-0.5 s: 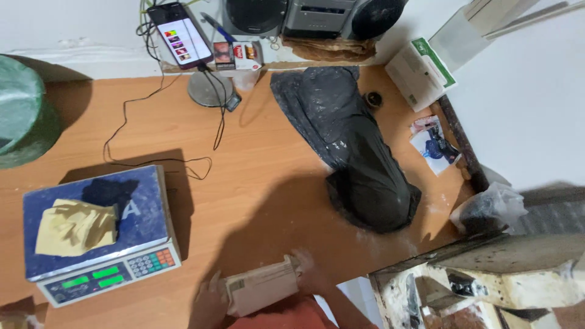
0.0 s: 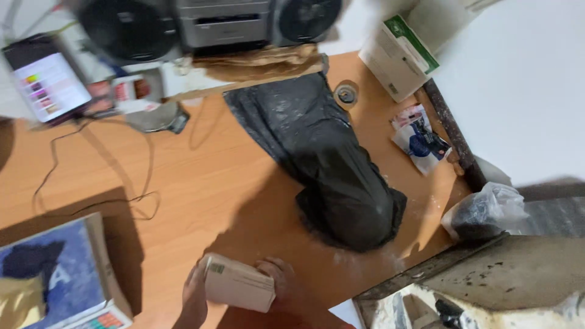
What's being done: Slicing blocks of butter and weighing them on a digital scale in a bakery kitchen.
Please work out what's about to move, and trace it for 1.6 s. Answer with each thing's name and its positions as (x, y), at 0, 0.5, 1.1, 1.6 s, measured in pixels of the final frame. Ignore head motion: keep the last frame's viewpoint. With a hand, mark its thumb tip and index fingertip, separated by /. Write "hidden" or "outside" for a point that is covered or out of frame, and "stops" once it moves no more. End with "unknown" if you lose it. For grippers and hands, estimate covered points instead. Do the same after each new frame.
small white cardboard butter carton: (239, 283) (377, 124) (376, 72) (354, 75)
left hand: (203, 262)/(208, 260) (368, 112)/(359, 87) (281, 242)/(280, 231) (262, 264)/(262, 252)
right hand: (260, 305)/(266, 268) (348, 168)/(379, 152) (372, 101)/(397, 88) (267, 239)/(263, 219)

